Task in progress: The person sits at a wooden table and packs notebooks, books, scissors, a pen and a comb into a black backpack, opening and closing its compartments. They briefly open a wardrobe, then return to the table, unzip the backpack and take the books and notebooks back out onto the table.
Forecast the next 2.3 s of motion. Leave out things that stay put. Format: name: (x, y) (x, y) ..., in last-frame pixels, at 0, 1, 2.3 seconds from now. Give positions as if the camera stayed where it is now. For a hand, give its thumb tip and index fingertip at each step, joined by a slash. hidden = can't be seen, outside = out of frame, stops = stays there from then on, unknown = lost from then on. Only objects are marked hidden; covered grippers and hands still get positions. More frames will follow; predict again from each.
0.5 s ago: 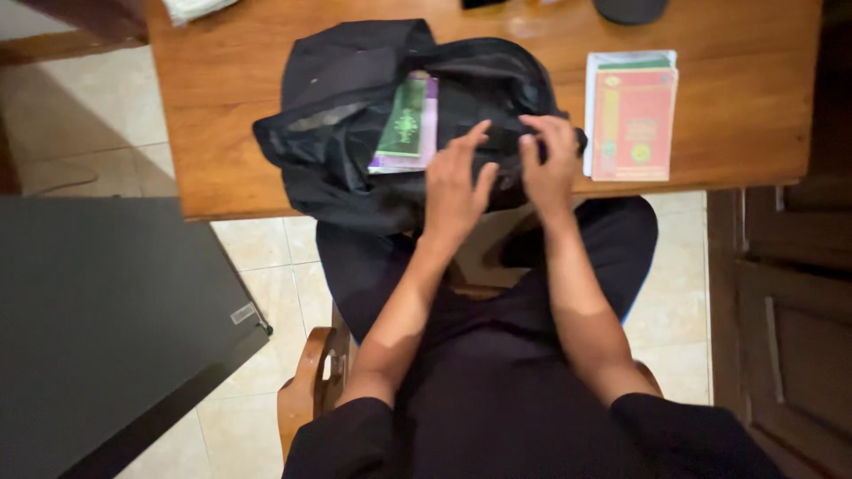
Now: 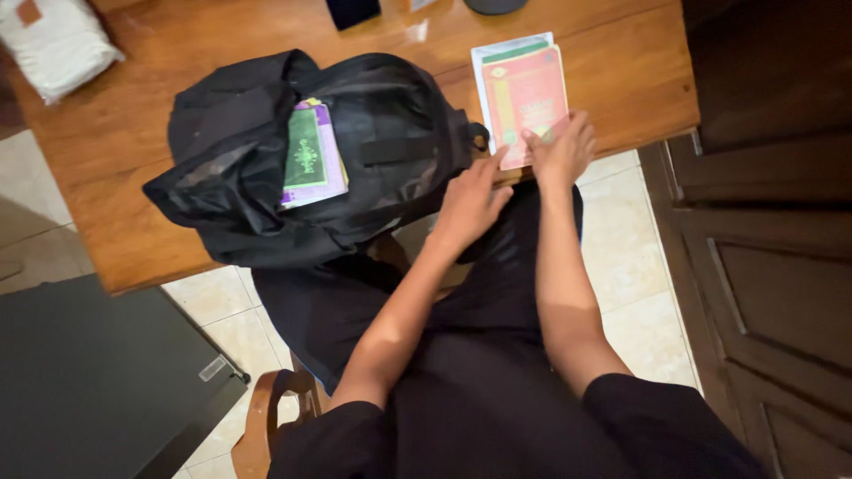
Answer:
red-pink book: (526, 105) (333, 118) (284, 146)
left hand: (511, 191)/(506, 144) (314, 173)/(277, 168) (465, 182)/(446, 135)
right hand: (526, 136)/(569, 118) (386, 145)/(397, 117) (499, 124)/(510, 101)

